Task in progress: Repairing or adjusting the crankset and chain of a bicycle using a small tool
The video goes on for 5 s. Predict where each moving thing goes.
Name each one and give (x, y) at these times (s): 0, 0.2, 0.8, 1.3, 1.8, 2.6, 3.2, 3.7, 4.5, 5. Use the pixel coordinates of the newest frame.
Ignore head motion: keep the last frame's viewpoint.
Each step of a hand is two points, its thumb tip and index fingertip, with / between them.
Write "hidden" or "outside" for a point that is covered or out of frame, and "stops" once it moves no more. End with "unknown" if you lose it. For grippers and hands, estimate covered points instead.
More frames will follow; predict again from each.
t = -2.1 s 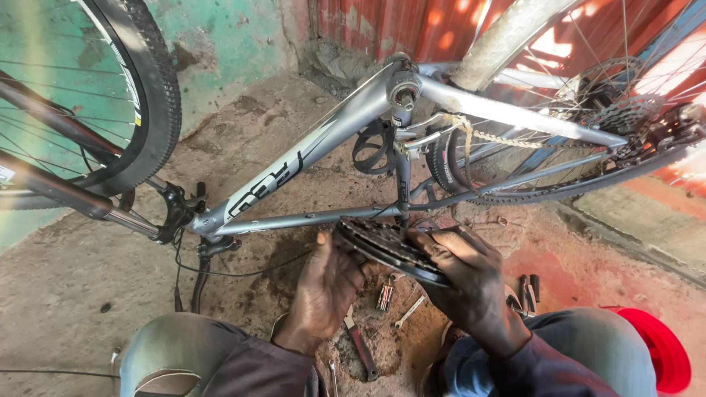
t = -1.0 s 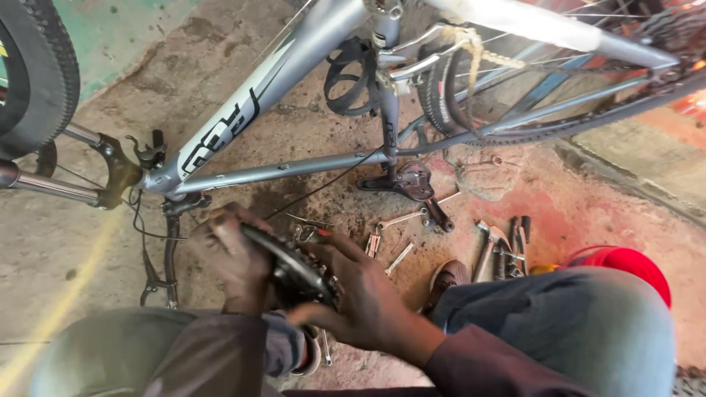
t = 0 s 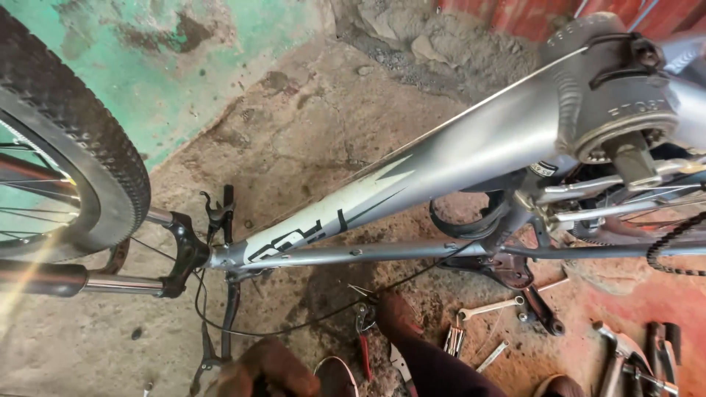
bicycle crankset with chainrings: (268, 388) outside outside hidden outside hidden hidden hidden hidden hidden
left hand: (247, 367)/(309, 385) (253, 354)/(291, 350) outside unknown
right hand: (379, 299)/(376, 298) (383, 308)/(380, 300) outside outside outside outside outside outside outside outside

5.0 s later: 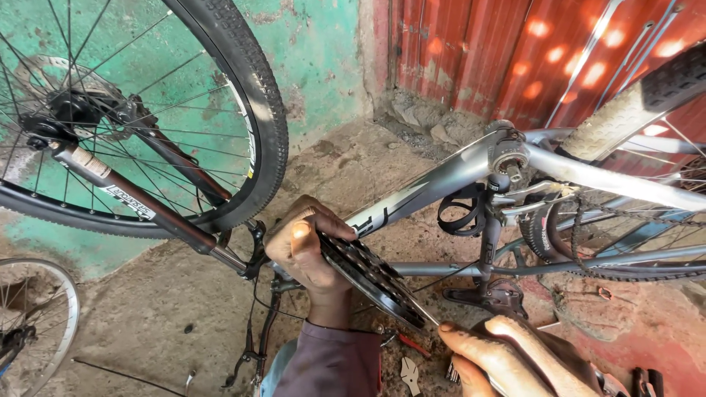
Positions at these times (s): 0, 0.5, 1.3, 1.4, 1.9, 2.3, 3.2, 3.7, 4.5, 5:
bicycle crankset with chainrings: (371, 279) (372, 284) (376, 283) (375, 282) (367, 276) (346, 273) (443, 275) (494, 258) (621, 296) (463, 256)
small screwdriver: (441, 328) (436, 324) (434, 322) (434, 322) (442, 327) (459, 326) (499, 323) (547, 338) (670, 375) (588, 332)
left hand: (308, 227)/(352, 242) (296, 236)/(346, 240) (310, 229)/(354, 242) (303, 230)/(352, 240) (301, 229)/(347, 236) (261, 234)/(306, 241) (359, 205)/(410, 219) (412, 158)/(441, 189) (542, 173)/(568, 215) (374, 163)/(415, 184)
right hand: (463, 357)/(457, 336) (459, 363)/(452, 337) (458, 357)/(451, 332) (455, 359)/(445, 330) (475, 359)/(466, 339) (474, 355)/(461, 346) (525, 341)/(546, 362) unknown

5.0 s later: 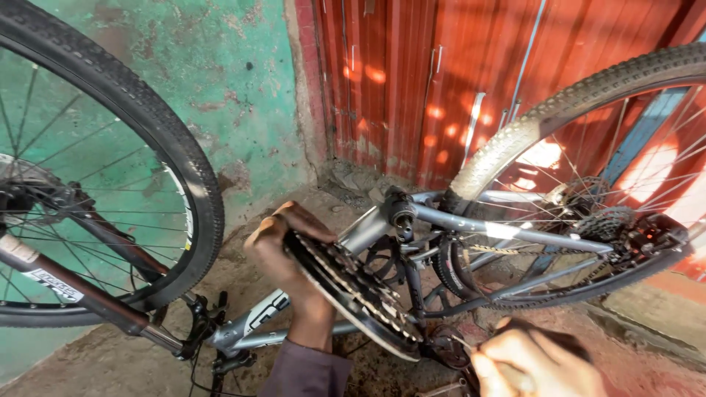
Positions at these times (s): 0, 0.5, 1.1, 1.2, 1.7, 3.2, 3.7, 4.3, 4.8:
bicycle crankset with chainrings: (353, 296) (407, 314) (423, 288) (417, 292) (442, 296) (424, 265) (420, 255) (422, 260) (417, 261)
small screwdriver: (469, 347) hidden hidden hidden hidden hidden (495, 283) (488, 291) (481, 297)
left hand: (274, 228)/(313, 241) (338, 256)/(362, 284) (338, 235)/(363, 227) (334, 239)/(371, 229) (410, 302)/(411, 263) (414, 278)/(402, 252) (413, 274)/(400, 245) (417, 279)/(405, 250) (414, 279)/(402, 251)
right hand: (486, 362)/(500, 368) (405, 345)/(416, 292) (446, 312)/(466, 302) (438, 318)/(457, 300) (475, 313)/(479, 290) (582, 269)/(556, 239) (494, 288)/(495, 272) (474, 294)/(475, 280) (470, 305)/(472, 283)

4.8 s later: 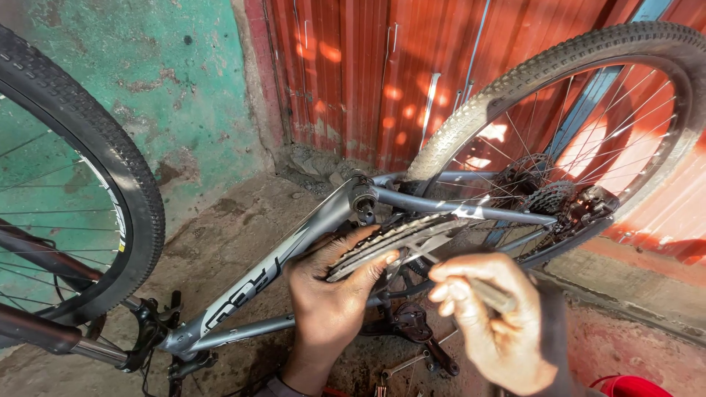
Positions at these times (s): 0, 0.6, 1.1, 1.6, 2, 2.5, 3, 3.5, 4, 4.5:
bicycle crankset with chainrings: (395, 245) (402, 251) (420, 259) (415, 254) (418, 256) (410, 241) (406, 233) (400, 237) (424, 251) (413, 246)
small screwdriver: (463, 279) (479, 264) (474, 273) (459, 291) (458, 289) (466, 278) (412, 273) (484, 270) (498, 286) (504, 269)
left hand: (392, 264)/(378, 235) (395, 267)/(386, 242) (397, 268)/(387, 250) (383, 258)/(369, 231) (384, 261)/(370, 226) (377, 250)/(365, 225) (375, 246)/(364, 228) (385, 246)/(376, 220) (403, 272)/(393, 229) (395, 269)/(383, 227)
right hand: (452, 289)/(453, 265) (481, 266)/(473, 253) (490, 276)/(474, 265) (457, 297)/(448, 279) (461, 299)/(454, 281) (455, 297)/(451, 269) (425, 302)/(416, 277) (476, 276)/(485, 264) (485, 271)/(480, 277) (508, 266)/(511, 271)

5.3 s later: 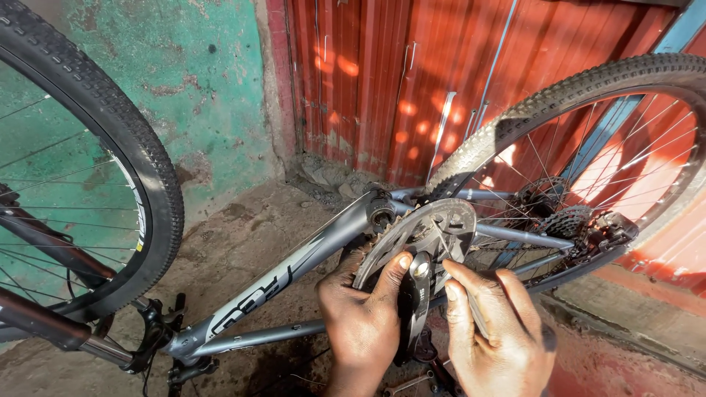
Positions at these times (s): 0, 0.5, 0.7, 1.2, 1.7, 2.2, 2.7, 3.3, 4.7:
bicycle crankset with chainrings: (417, 256) (431, 265) (416, 260) (406, 322) (436, 335) (432, 328) (410, 260) (414, 258) (391, 265)
small screwdriver: (463, 281) (459, 307) (477, 311) (567, 294) (573, 292) (538, 288) (457, 298) (425, 297) (478, 271)
left hand: (404, 264)/(400, 254) (417, 291)/(407, 249) (401, 282)/(386, 251) (380, 346)/(378, 287) (399, 351)/(412, 312) (410, 346)/(405, 288) (399, 268)/(388, 268) (402, 268)/(396, 257) (368, 256)/(350, 265)
right hand: (454, 287)/(456, 266) (446, 317)/(456, 272) (467, 314)/(474, 295) (676, 293)/(616, 301) (648, 272)/(603, 293) (620, 264)/(598, 281) (435, 309)/(435, 301) (406, 304)/(407, 299) (507, 302)/(484, 292)

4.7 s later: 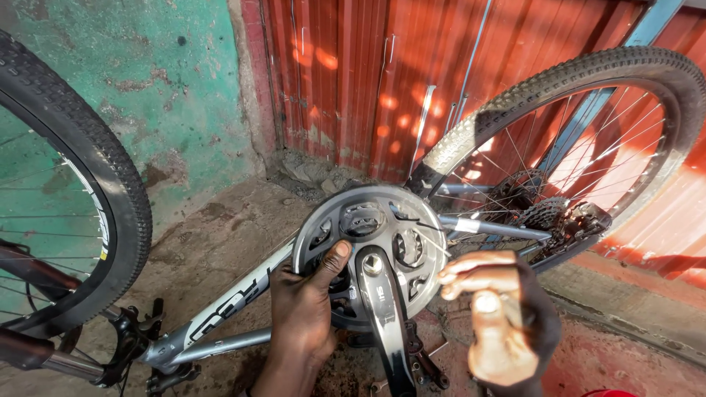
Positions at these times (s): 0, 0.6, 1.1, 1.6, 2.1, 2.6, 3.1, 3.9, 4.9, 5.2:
bicycle crankset with chainrings: (371, 259) (362, 244) (380, 252) (390, 287) (372, 283) (371, 293) (354, 272) (345, 232) stops
small screwdriver: (458, 261) (469, 288) (451, 309) (436, 325) (425, 338) (439, 310) (455, 281) (402, 332) (381, 325) (383, 327)
left hand: (346, 252)/(328, 262) (324, 246)/(320, 246) (330, 254)/(335, 240) (341, 260)/(329, 264) (269, 266)/(323, 253) (344, 280)/(343, 272) (329, 270)/(331, 251) (311, 245)/(325, 218) (309, 241)/(324, 214) (312, 242)/(328, 219)
right hand: (487, 292)/(465, 283) (531, 283)/(501, 290) (451, 280)/(442, 249) (409, 316)/(433, 291) (395, 311)/(399, 295) (394, 322)/(389, 317) (443, 325)/(461, 310) (408, 337)/(398, 319) (384, 338)/(378, 322) (393, 334)/(385, 320)

